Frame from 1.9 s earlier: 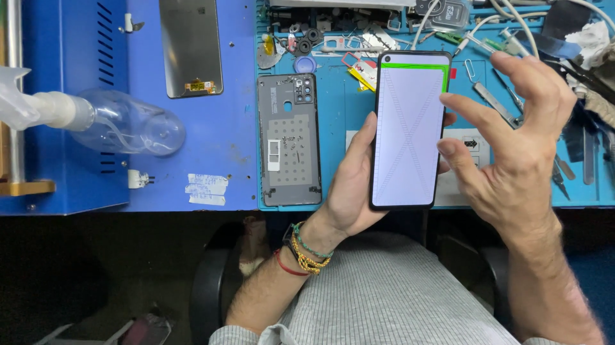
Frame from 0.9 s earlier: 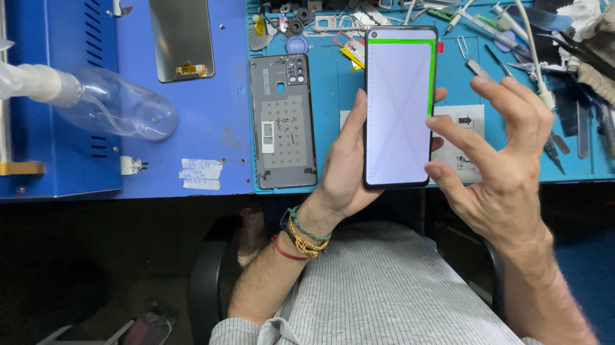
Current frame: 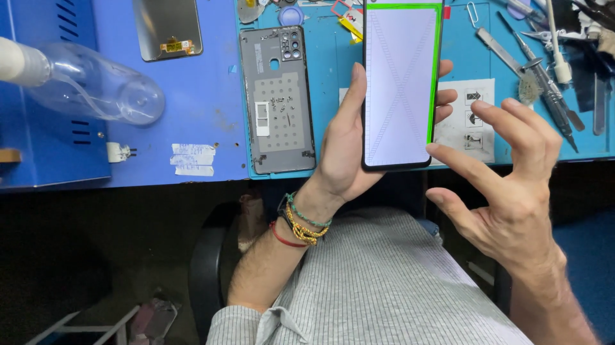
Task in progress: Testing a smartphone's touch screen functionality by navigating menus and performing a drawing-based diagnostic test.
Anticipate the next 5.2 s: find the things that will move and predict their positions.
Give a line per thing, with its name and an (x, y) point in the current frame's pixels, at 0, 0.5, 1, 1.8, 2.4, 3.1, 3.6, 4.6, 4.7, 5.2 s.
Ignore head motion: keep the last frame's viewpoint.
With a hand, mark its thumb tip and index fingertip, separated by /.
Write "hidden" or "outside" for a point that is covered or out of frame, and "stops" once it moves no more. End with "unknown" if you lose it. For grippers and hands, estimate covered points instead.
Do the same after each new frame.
left hand: (361, 65)/(436, 55) (358, 64)/(431, 51) (355, 63)/(428, 48) (352, 65)/(412, 51) (338, 59)/(429, 49) (344, 63)/(419, 45) (344, 61)/(421, 44) (342, 59)/(425, 44) (342, 60)/(430, 46) (340, 61)/(434, 54)
right hand: (429, 189)/(432, 147) (417, 201)/(420, 160) (381, 206)/(383, 161) (368, 175)/(364, 132) (373, 128)/(363, 74) (372, 58)/(367, 8) (375, 54)/(371, 4) (397, 106)/(397, 61) (399, 115)/(397, 72) (413, 153)/(408, 108)

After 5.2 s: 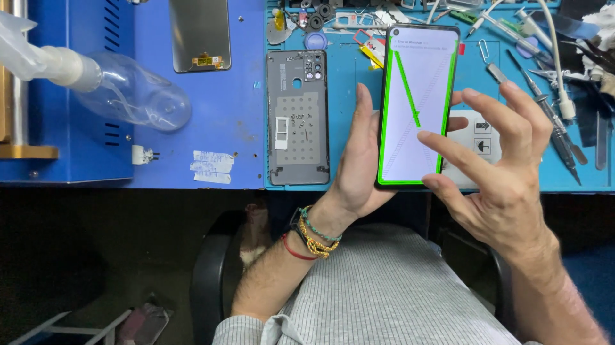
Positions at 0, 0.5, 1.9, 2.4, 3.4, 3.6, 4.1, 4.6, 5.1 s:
left hand: (362, 86)/(449, 85) (377, 90)/(447, 85) (372, 87)/(448, 86) (374, 88)/(443, 80) (378, 93)/(451, 93) (381, 90)/(449, 85) stops
right hand: (427, 175)/(423, 133) (439, 206)/(433, 164) (390, 228)/(386, 186) (401, 198)/(393, 158) (464, 98)/(456, 51) (471, 78)/(466, 35) (426, 149)/(423, 105) (455, 115)/(452, 61) (486, 127)/(494, 102)

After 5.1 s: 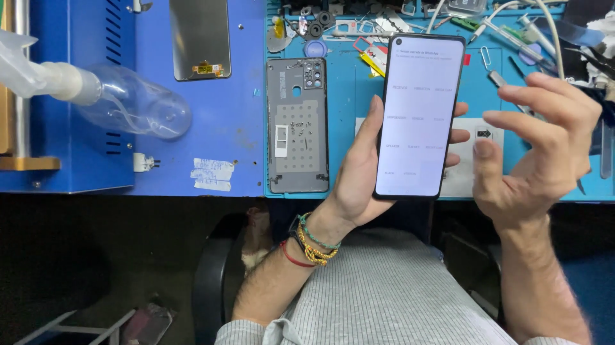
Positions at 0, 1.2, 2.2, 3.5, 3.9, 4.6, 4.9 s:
right hand: (485, 139)/(495, 112) (471, 140)/(468, 124) (456, 157)/(461, 109) (459, 151)/(466, 123) (470, 151)/(474, 121) (446, 206)/(444, 190) (435, 213)/(433, 195)

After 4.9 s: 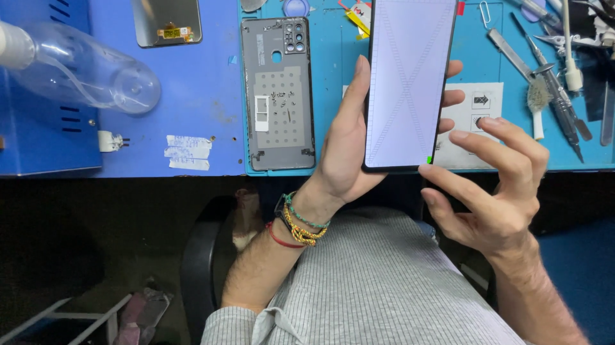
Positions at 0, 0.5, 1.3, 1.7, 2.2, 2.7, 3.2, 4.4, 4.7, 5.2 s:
right hand: (426, 185)/(424, 167) (420, 190)/(418, 167) (431, 189)/(428, 161) (437, 183)/(433, 158) (437, 178)/(436, 153) (435, 177)/(435, 150) (429, 184)/(432, 151) (415, 195)/(412, 162) (412, 197)/(410, 163) (420, 193)/(422, 153)

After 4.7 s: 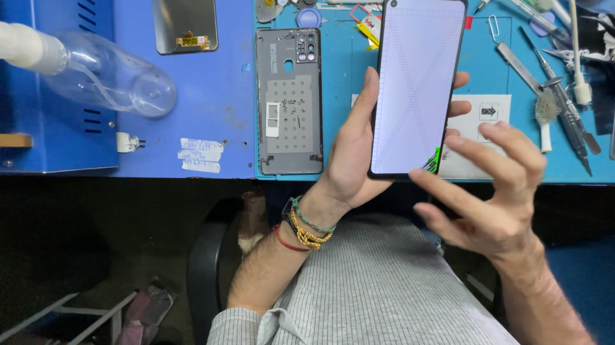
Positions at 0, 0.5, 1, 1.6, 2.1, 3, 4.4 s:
right hand: (418, 206)/(416, 172) (426, 202)/(429, 162) (445, 186)/(443, 141) (442, 192)/(441, 144) (411, 227)/(407, 179) (416, 214)/(411, 169) (419, 203)/(416, 163)

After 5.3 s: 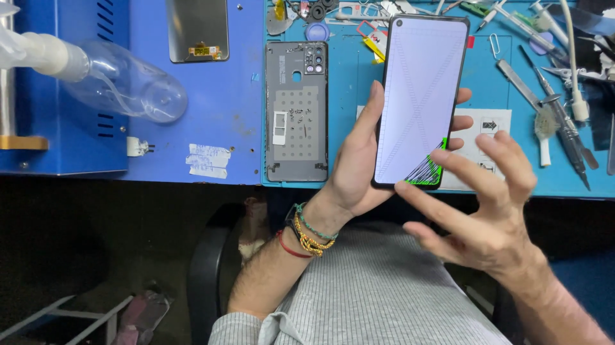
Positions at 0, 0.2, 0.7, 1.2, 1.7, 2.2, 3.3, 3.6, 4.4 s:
right hand: (406, 227)/(402, 190) (442, 175)/(448, 132) (409, 219)/(407, 182) (408, 221)/(403, 184) (437, 187)/(436, 142) (442, 180)/(441, 133) (426, 193)/(430, 144) (408, 215)/(404, 172) (396, 227)/(389, 185)

